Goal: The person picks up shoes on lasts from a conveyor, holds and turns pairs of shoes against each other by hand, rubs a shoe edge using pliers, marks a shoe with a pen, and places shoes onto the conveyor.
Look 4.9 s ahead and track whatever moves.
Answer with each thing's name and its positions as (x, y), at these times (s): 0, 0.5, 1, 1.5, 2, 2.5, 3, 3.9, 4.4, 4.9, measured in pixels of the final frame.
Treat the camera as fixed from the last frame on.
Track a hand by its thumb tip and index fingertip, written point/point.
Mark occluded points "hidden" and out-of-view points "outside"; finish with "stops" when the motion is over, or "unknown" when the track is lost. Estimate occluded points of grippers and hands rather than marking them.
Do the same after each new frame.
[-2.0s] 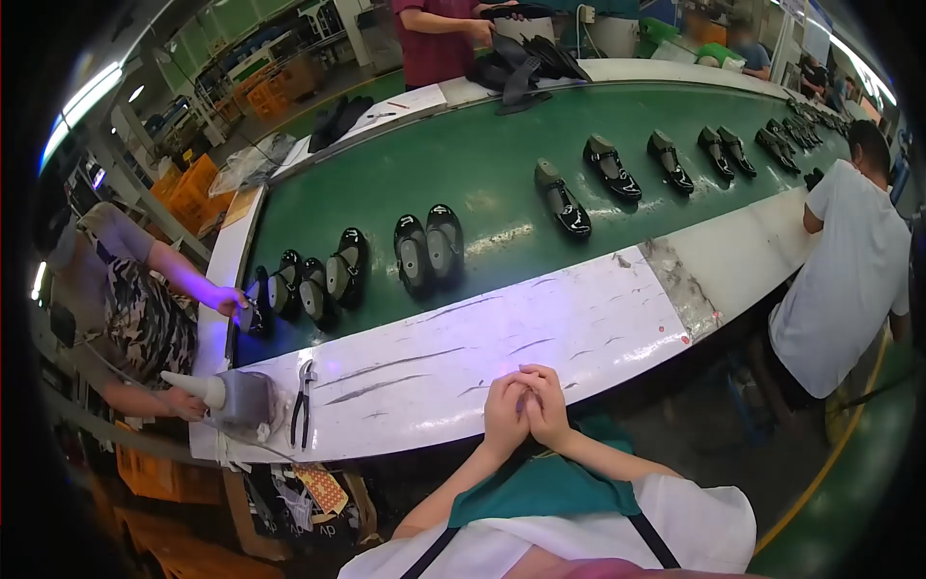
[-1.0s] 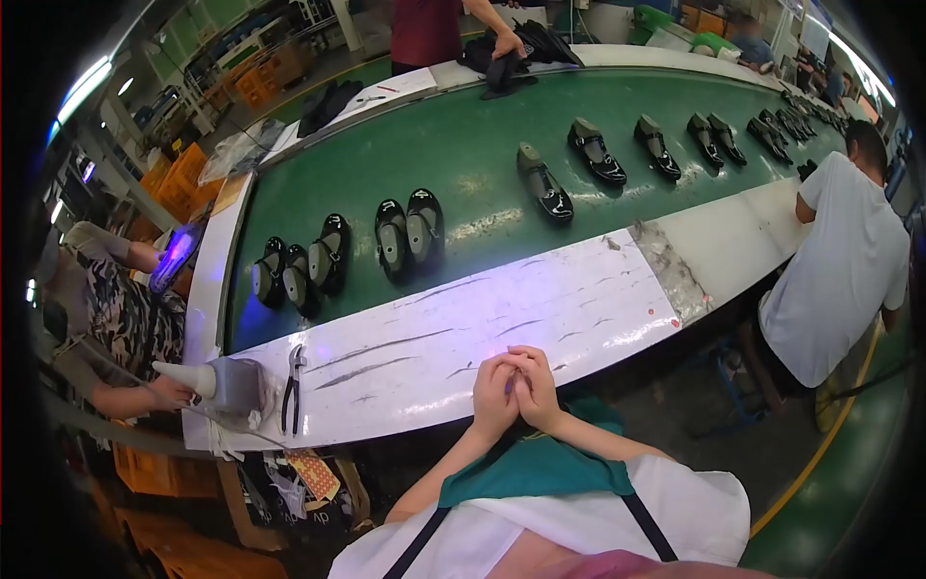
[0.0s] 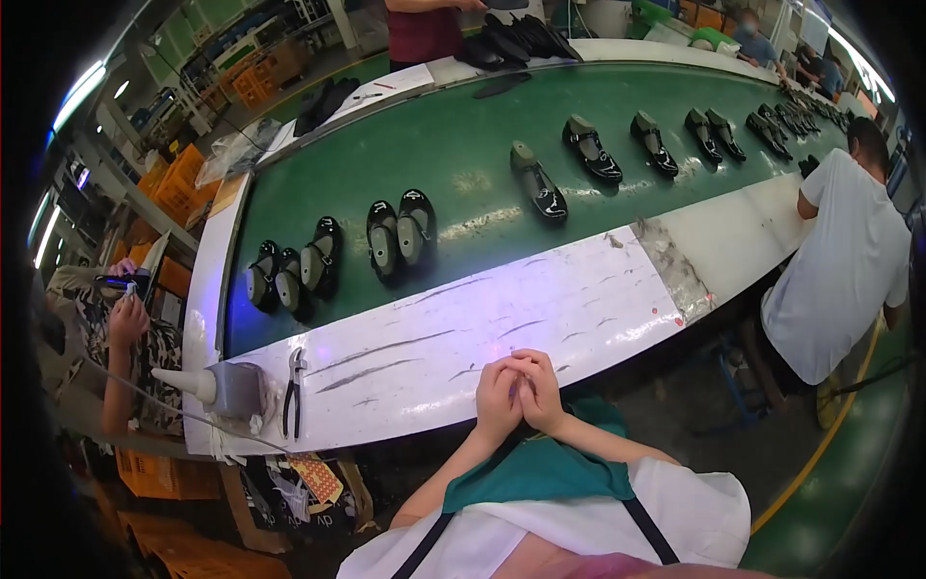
black patent shoe on a last: (538, 182) (538, 182) (538, 182) (538, 182) (538, 182) (538, 182) (538, 182) (538, 182) (489, 188) (465, 233)
left hand: (522, 381)/(522, 366) (526, 384)/(525, 368) (524, 386)/(523, 370) (519, 386)/(517, 366) (519, 385)/(519, 366) (520, 384)/(518, 369) (521, 382)/(521, 367) (516, 384)/(515, 367) (457, 332)/(456, 304) (440, 282)/(414, 226)

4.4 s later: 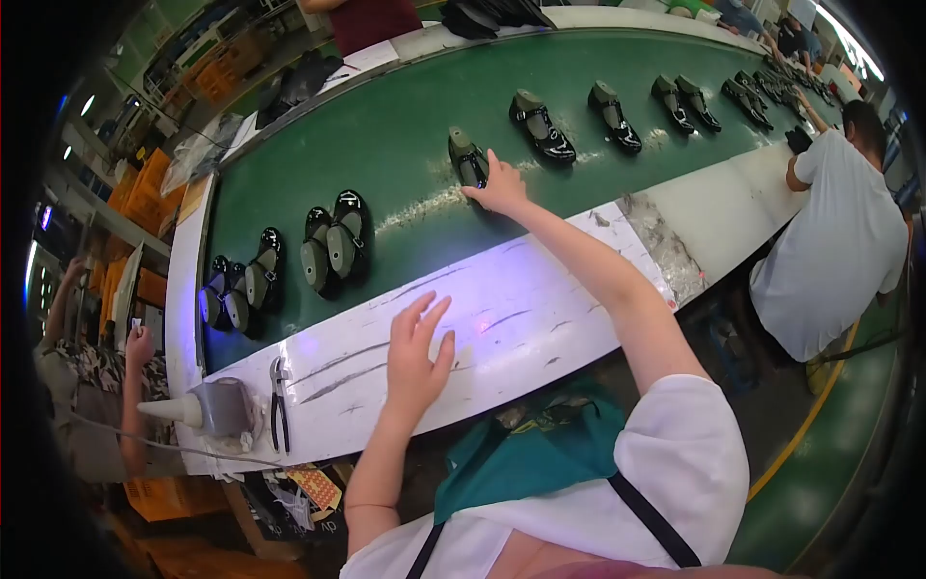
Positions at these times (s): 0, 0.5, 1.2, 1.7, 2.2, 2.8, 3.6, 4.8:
black patent shoe on a last: (470, 166) (450, 223) (445, 243) (436, 309) (469, 351) (469, 326) (469, 331) (453, 334)
black patent shoe on a last: (541, 129) (541, 129) (520, 143) (520, 293) (520, 313) (523, 302) (538, 296) hidden
left hand: (448, 334)/(444, 304) (423, 276)/(389, 216) (433, 319)/(417, 287) (432, 347)/(416, 292) (521, 376)/(477, 321) (511, 350)/(452, 295) (441, 358)/(466, 331) (517, 373)/(462, 341)
right hand: (465, 194)/(488, 153) (472, 267)/(435, 228) (522, 143)/(528, 130) (530, 286)/(505, 273) (533, 279)/(522, 301) (549, 306)/(551, 271) (587, 310)/(559, 309) unknown

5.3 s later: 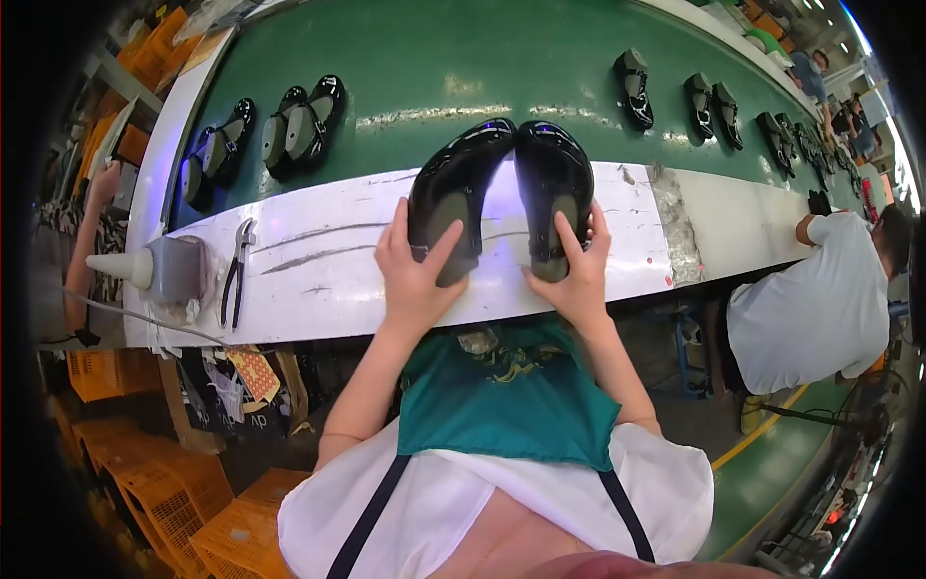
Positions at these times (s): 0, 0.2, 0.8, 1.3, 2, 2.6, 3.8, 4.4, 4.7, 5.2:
black patent shoe on a last: (453, 195) (451, 210) (448, 229) (493, 245) (466, 274) (443, 261) (433, 198) (430, 220) (433, 219) (438, 217)
black patent shoe on a last: (554, 191) (538, 207) (539, 219) (587, 287) (587, 287) (542, 247) (534, 227) (572, 203) (586, 201) (591, 194)
left hand: (457, 274)/(457, 225) (449, 281)/(461, 233) (438, 235)/(423, 200) (459, 273)/(455, 224) (434, 282)/(449, 248) (440, 264)/(494, 256) (399, 201)/(454, 197) (430, 273)/(402, 224) (445, 276)/(412, 223) (443, 272)/(413, 223)
right hand: (534, 270)/(557, 214) (545, 273)/(546, 219) (549, 222)/(570, 193) (503, 245)/(531, 161) (455, 295)/(497, 227) (535, 192)/(540, 156) (533, 217)/(556, 175) (604, 185)/(614, 163) (600, 240)/(617, 197) (624, 238)/(598, 217)

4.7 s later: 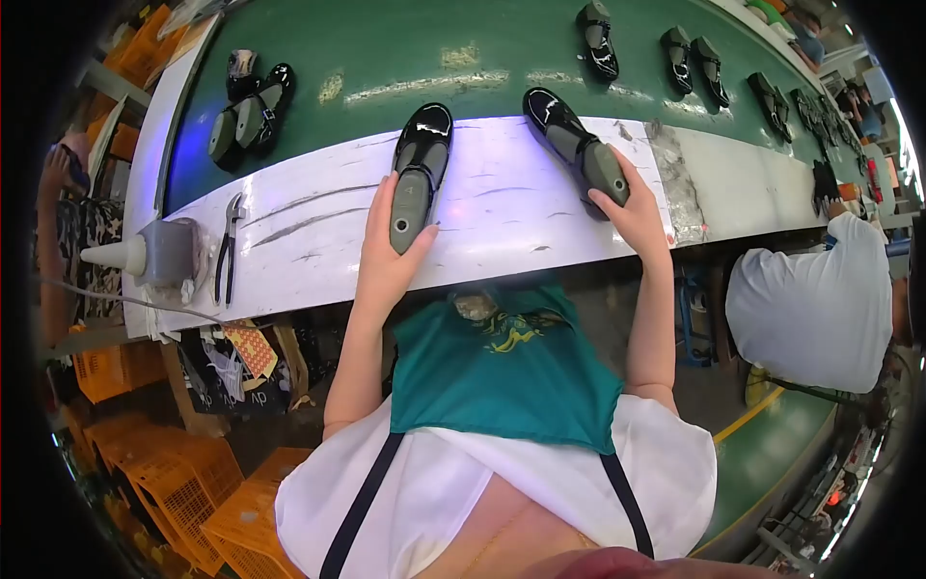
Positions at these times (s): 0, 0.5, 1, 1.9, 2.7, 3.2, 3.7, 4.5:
black patent shoe on a last: (418, 174) (422, 172) (419, 175) (370, 174) (370, 141) (376, 148) (374, 145) (406, 168)
black patent shoe on a last: (577, 151) (582, 143) (561, 164) (533, 165) (533, 165) (533, 165) (531, 163) (555, 164)
left hand: (432, 231)/(396, 179) (430, 227)/(398, 180) (429, 230)/(398, 181) (335, 197)/(360, 176) (339, 193)/(361, 165) (342, 189)/(366, 161) (348, 195)/(362, 164) (402, 211)/(380, 167)
right hand: (595, 192)/(611, 149) (620, 190)/(592, 168) (581, 195)/(601, 168) (551, 203)/(576, 169) unknown

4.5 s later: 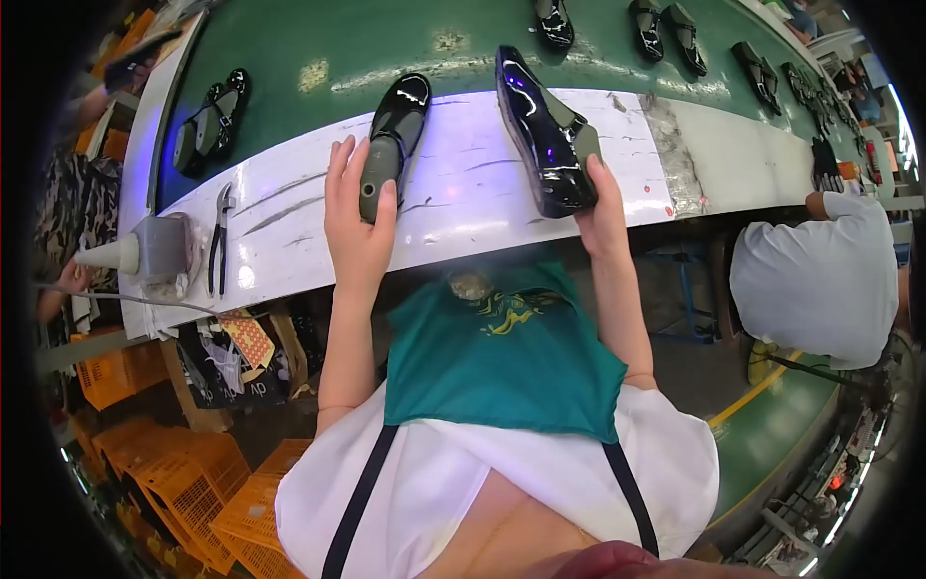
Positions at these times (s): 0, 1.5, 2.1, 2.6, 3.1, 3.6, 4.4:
black patent shoe on a last: (547, 133) (514, 132) (507, 135) (510, 133) (519, 133) (520, 134) (513, 146)
left hand: (389, 185)/(365, 142) (499, 234)/(480, 166) (492, 230)/(484, 183) (501, 234)/(480, 192) (506, 236)/(480, 194) (504, 236)/(487, 186) (489, 233)/(482, 193)
right hand: (595, 157)/(573, 143) (560, 170)/(540, 148) (552, 173)/(532, 152) (557, 174)/(536, 151) (563, 174)/(544, 147) (560, 175)/(545, 148) (570, 176)/(543, 161)

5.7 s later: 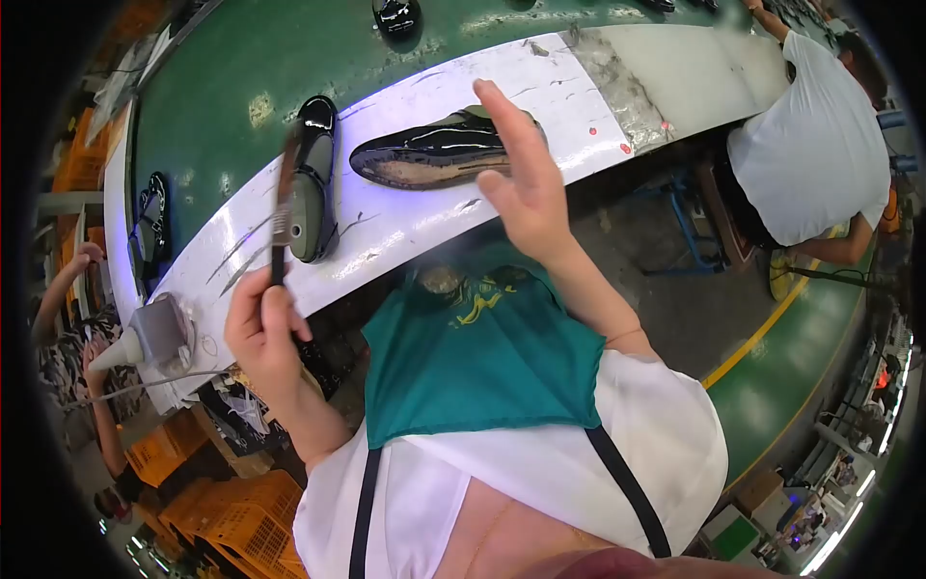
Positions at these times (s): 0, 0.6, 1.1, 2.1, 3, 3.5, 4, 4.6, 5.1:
black patent shoe on a last: (441, 151) (441, 151) (477, 157) (461, 165) (461, 164) (464, 162) (463, 162) (467, 162) (484, 160)
metal pliers with black handles: (282, 217) (575, 184) (611, 179) (549, 147) (546, 148) (545, 155) (550, 153) (595, 146) (596, 129)
left hand: (269, 288)/(276, 266) (518, 195)/(506, 174) (472, 194)/(484, 136) (485, 163)/(515, 121) (483, 189)/(502, 123) (481, 181)/(499, 114) (485, 185)/(498, 118) (485, 187)/(498, 118) (483, 191)/(509, 123)
right hand: (479, 174)/(484, 102) (595, 187)/(547, 164) (608, 187)/(609, 146) (563, 180)/(558, 124) (565, 191)/(561, 137) (557, 193)/(555, 142) (559, 187)/(559, 134) (590, 160)/(627, 113) (565, 136)/(589, 100)

